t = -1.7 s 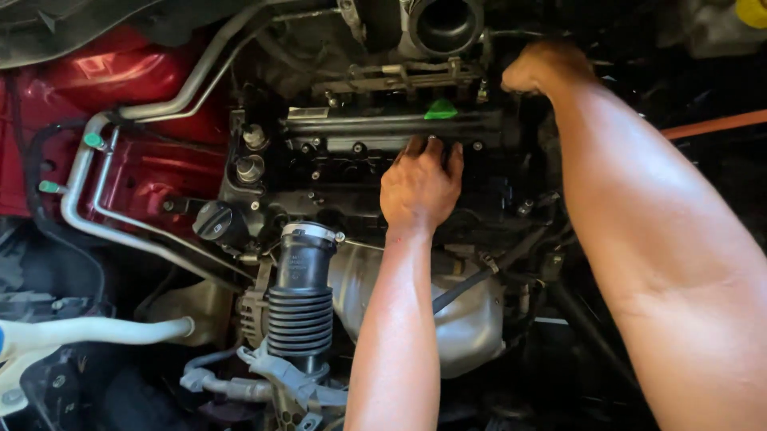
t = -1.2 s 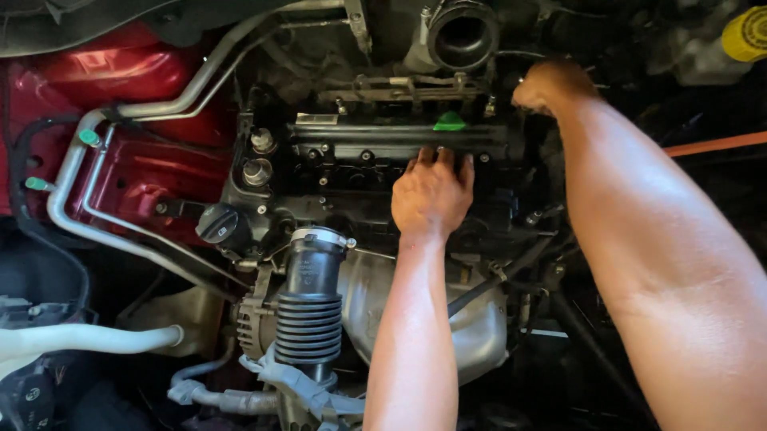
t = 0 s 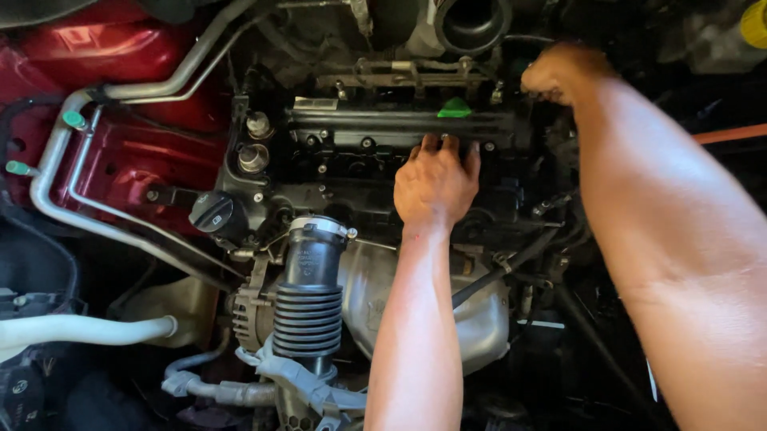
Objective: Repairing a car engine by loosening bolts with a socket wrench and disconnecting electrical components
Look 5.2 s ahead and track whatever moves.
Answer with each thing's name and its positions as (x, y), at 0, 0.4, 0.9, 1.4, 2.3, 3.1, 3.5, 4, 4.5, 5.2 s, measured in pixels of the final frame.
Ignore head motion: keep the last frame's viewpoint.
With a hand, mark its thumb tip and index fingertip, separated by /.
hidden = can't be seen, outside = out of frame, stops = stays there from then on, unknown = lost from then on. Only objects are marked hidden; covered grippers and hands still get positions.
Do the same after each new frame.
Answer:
left hand: (478, 146)/(455, 151) (478, 145)/(454, 153) (474, 146)/(450, 152) (472, 153)/(450, 145) (489, 165)/(464, 136) (464, 154)/(444, 146) (464, 156)/(449, 158) (465, 156)/(450, 155) (462, 157)/(450, 154) (462, 162)/(452, 151)
right hand: (520, 89)/(539, 98) (530, 88)/(544, 103) (562, 404)/(586, 410) outside (469, 142)/(485, 145) (520, 88)/(528, 103) (518, 96)/(531, 112) (522, 93)/(532, 105) (530, 92)/(534, 108) (522, 89)/(532, 110)

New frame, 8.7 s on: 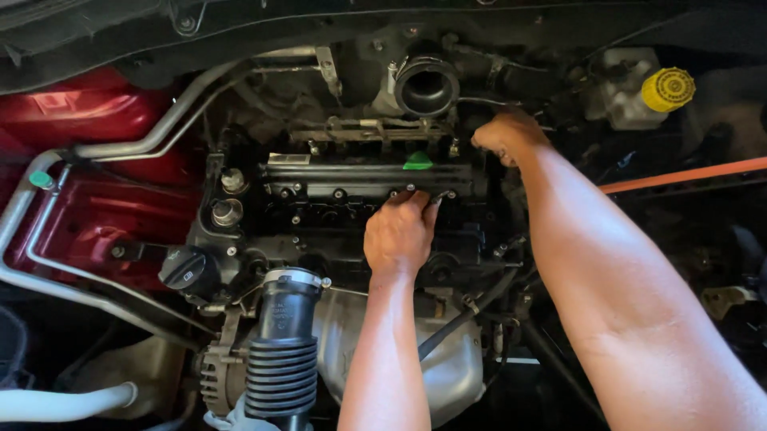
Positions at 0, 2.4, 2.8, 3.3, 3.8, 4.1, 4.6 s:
left hand: (433, 211)/(429, 199) outside (382, 227)/(373, 215) (402, 230)/(394, 211) (368, 269)/(371, 268) (372, 264)/(372, 262) (374, 266)/(373, 257)
right hand: (481, 141)/(488, 150) outside (451, 292)/(450, 279) (444, 269)/(439, 261) (438, 267)/(432, 259) (443, 281)/(431, 260) (443, 281)/(430, 262)

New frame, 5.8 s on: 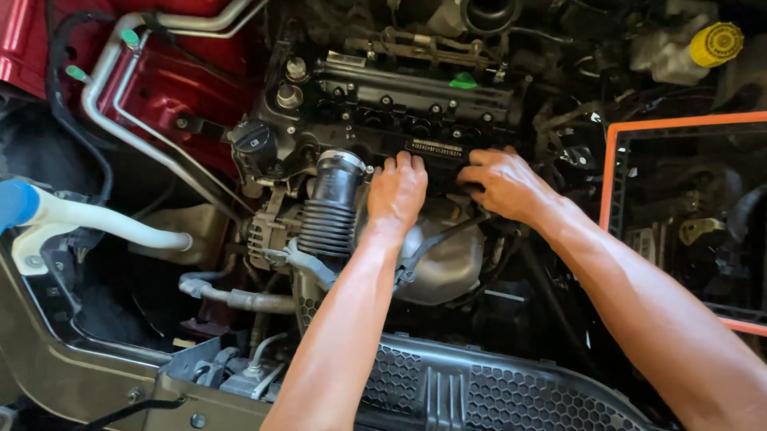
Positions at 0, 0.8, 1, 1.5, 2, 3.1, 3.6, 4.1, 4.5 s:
left hand: (414, 171)/(414, 165) (415, 171)/(415, 166) (414, 174)/(417, 165) (412, 172)/(415, 165) (413, 186)/(413, 171) (295, 353)/(287, 334) outside outside outside
right hand: (471, 197)/(468, 186) (473, 196)/(464, 181) (472, 197)/(466, 179) (472, 197)/(465, 180) (468, 198)/(460, 177) outside outside outside outside

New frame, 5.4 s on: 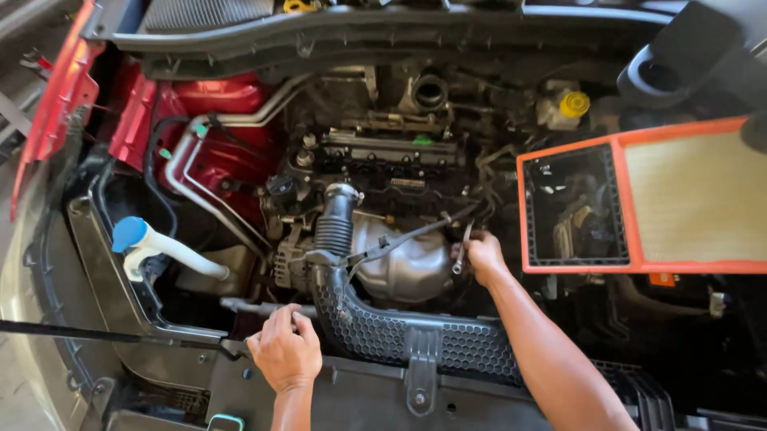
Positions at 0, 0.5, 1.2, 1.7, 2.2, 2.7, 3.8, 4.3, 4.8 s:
small chrome socket wrench: (463, 251) (443, 236) (472, 219) (450, 246) (443, 242) (471, 218) (476, 207) (488, 212) (480, 209)
gray wiring harness with connectors: (401, 239) (401, 239) (401, 239) (401, 239) (401, 239) (401, 239) (401, 239) (401, 239) (394, 203)
left hand: (294, 317)/(299, 309) (294, 318)/(299, 312) (292, 320)/(300, 316) (290, 318)/(298, 316) (290, 318)/(299, 315) (293, 318)/(301, 316) (295, 312)/(300, 310) (375, 275)/(361, 242) (351, 199)/(344, 180)
right hand: (465, 244)/(462, 235) (449, 229)/(447, 226) (485, 231)/(483, 224) (456, 224)/(454, 226) (457, 221)/(453, 221) (463, 218)/(456, 228) (468, 217)/(475, 217) (471, 218)/(475, 217) (462, 217)/(471, 215)

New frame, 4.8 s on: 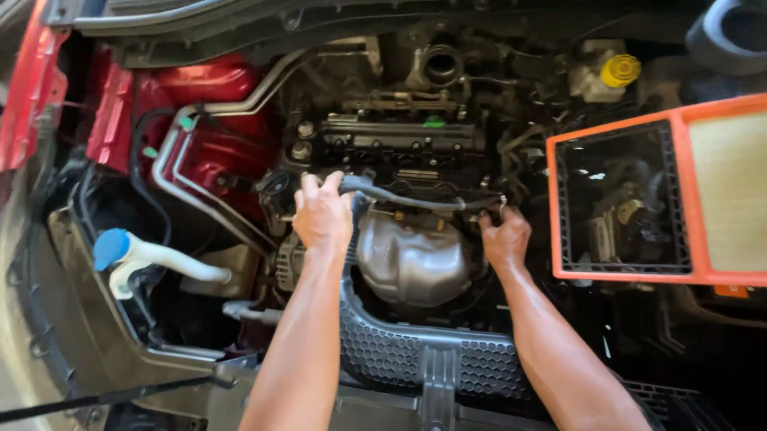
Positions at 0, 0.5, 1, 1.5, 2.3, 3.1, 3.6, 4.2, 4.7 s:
left hand: (350, 200)/(341, 178) (308, 313)/(293, 295) (303, 320)/(297, 315) (307, 319)/(300, 315) (307, 319)/(301, 316) (306, 317)/(300, 316) (307, 317)/(302, 316) (307, 320)/(302, 319) (310, 323)/(304, 322)

